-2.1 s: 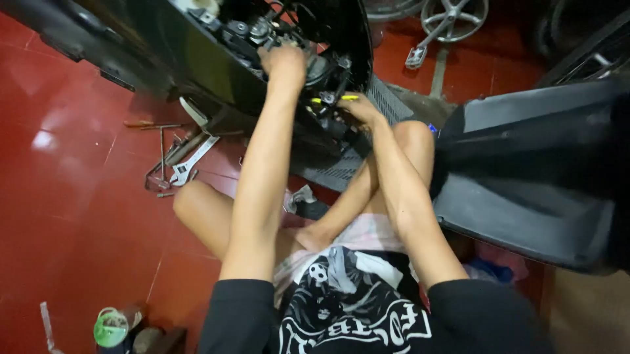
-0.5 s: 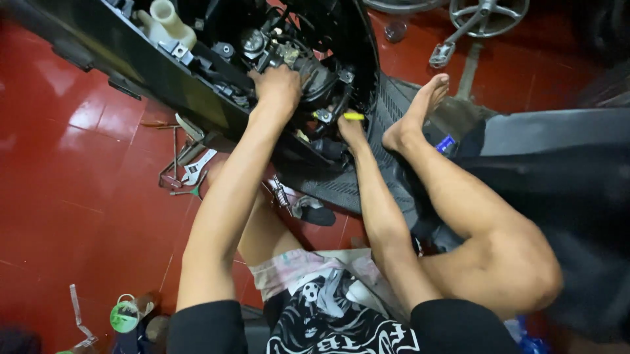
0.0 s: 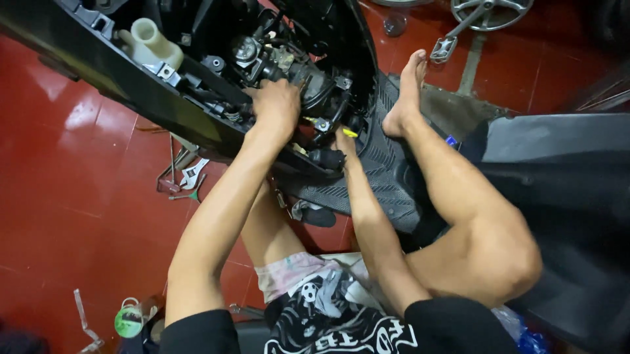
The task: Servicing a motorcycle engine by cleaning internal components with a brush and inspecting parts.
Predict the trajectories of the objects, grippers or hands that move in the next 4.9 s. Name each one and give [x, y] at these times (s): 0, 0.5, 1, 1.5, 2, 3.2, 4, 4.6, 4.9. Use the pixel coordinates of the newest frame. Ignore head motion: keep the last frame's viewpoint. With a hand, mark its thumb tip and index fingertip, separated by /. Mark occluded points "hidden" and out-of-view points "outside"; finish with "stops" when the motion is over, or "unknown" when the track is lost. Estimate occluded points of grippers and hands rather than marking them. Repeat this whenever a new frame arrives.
yellow-handled brush: [345, 132] [350, 134] [378, 118] [319, 83] [308, 66] [329, 126] [365, 112] [388, 72] [321, 66]
left hand: [286, 90]/[286, 98] [285, 91]/[288, 97] [286, 81]/[288, 85] [279, 80]/[279, 78] [278, 81]/[280, 83] [280, 91]/[283, 89] [283, 93]/[277, 94] [282, 88]/[285, 85] [282, 87]/[284, 85]
right hand: [334, 121]/[332, 132] [336, 125]/[336, 135] [379, 113]/[377, 120] [313, 88]/[314, 82] [295, 70]/[301, 68] [330, 133]/[331, 123] [356, 103]/[355, 103] [389, 65]/[389, 69] [313, 65]/[318, 72]

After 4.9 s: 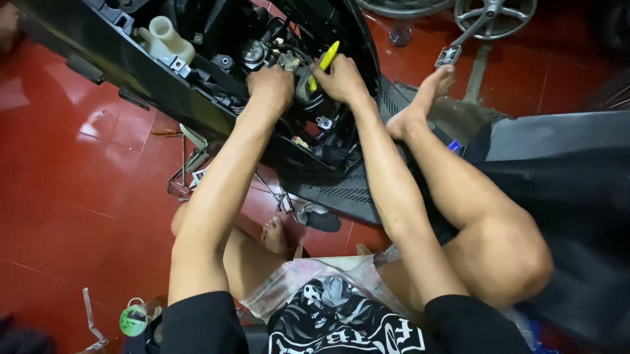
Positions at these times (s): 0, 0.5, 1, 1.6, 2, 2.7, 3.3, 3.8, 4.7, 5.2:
yellow-handled brush: [321, 68] [316, 58] [310, 62] [308, 51] [311, 63] [304, 58] [311, 50] [315, 40] [305, 46] [311, 52]
right hand: [313, 67]/[318, 74] [309, 58]/[318, 67] [304, 66]/[308, 67] [296, 62]/[305, 58] [304, 62]/[307, 53] [294, 57]/[304, 69] [301, 47]/[305, 56] [305, 38]/[310, 45] [295, 48]/[304, 46] [298, 54]/[304, 60]

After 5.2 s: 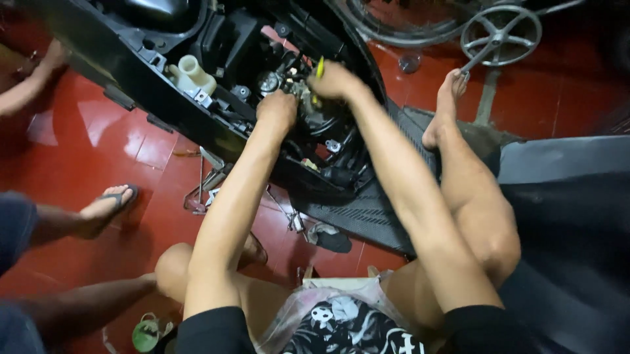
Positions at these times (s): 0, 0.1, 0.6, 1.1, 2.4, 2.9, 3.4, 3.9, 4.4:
yellow-handled brush: [318, 81] [317, 75] [319, 81] [311, 77] [328, 89] stops
black hose with brown end: hidden hidden [292, 62] [287, 58] [270, 41] [276, 43] [278, 46] stops
left hand: [287, 104]/[289, 110] [286, 108]/[292, 111] [281, 83]/[280, 78] [282, 94]/[279, 85] [270, 70]/[273, 62] [273, 75]/[275, 60] [277, 74]/[276, 61] [289, 76]/[279, 68] [289, 74]/[280, 73]
right hand: [306, 82]/[311, 87] [308, 73]/[312, 83] [310, 80]/[318, 83] [299, 78]/[302, 83] [319, 82]/[321, 89] stops

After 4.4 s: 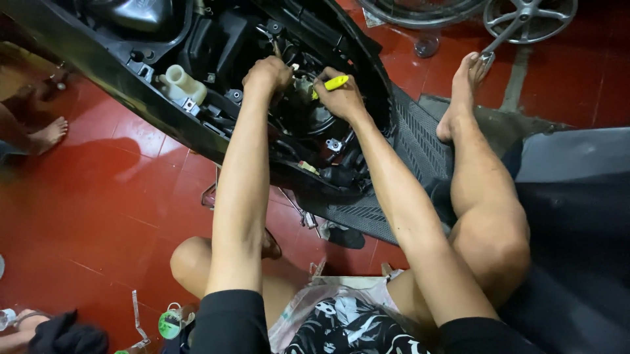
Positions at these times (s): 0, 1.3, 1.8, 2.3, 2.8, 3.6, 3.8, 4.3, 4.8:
yellow-handled brush: [326, 88] [329, 85] [330, 83] [316, 79] [315, 76] [314, 72] [308, 73] [314, 68] [306, 70]
black hose with brown end: [277, 45] hidden [310, 59] [304, 59] [304, 60] [311, 56] stops
left hand: [287, 71]/[279, 71] [288, 73]/[286, 66] [292, 70]/[290, 69] [286, 69]/[288, 71] [287, 71]/[286, 69] [293, 64]/[294, 64] [296, 71]/[289, 59] stops
right hand: [316, 81]/[318, 86] [318, 79]/[321, 85] [320, 75]/[320, 81] [308, 79]/[311, 75] [303, 73]/[309, 72] [306, 79]/[309, 79] [307, 79]/[311, 80] [310, 78]/[323, 71] [302, 71]/[309, 79]

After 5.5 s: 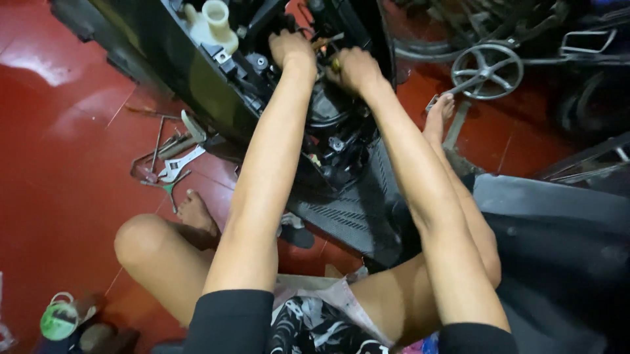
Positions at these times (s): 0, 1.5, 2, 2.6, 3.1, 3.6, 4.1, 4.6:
yellow-handled brush: [336, 65] [329, 69] [329, 56] [331, 52] [331, 50] [330, 46] [333, 65] [328, 78]
black hose with brown end: [326, 41] [329, 39] [334, 34] [332, 30] stops
left hand: [311, 60]/[305, 40] [310, 48]/[307, 36] [312, 42]/[310, 35] [313, 41]/[309, 30] [310, 39]/[309, 30] [316, 45]/[307, 29] [313, 43]/[308, 26] [310, 49]/[308, 29]
right hand: [330, 72]/[345, 60] [330, 76]/[339, 65] [320, 85]/[320, 81] [323, 72]/[325, 66] [329, 67]/[329, 70] [325, 62]/[327, 63] [325, 78]/[325, 83] [334, 96]/[327, 77]

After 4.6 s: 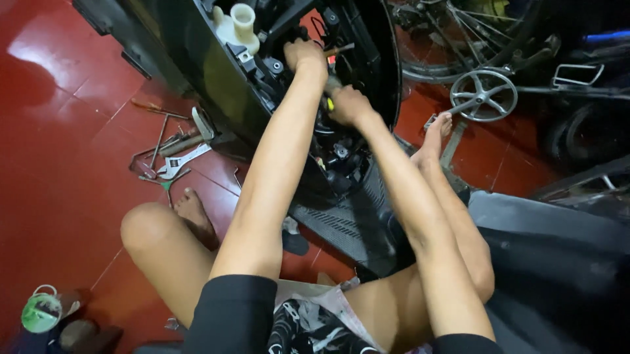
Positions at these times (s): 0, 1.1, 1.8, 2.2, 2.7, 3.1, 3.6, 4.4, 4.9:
yellow-handled brush: [331, 97] [331, 107] [322, 101] [345, 87] [345, 95] [380, 55] [362, 44] [369, 72] [360, 58]
black hose with brown end: [336, 51] [334, 57] [327, 56] [322, 58] [318, 62] [316, 62] [312, 61] stops
left hand: [316, 69]/[314, 50] [314, 74]/[309, 52] [306, 65]/[305, 54] [304, 68]/[303, 58] [297, 67]/[296, 60] [295, 66]/[294, 62] stops
right hand: [336, 115]/[330, 96] [332, 108]/[334, 113] [323, 110]/[323, 103] [333, 85]/[340, 97] [347, 83]/[331, 92] [379, 51]/[366, 59] [358, 49]/[353, 39] [367, 77]/[364, 61] [360, 71]/[355, 58]

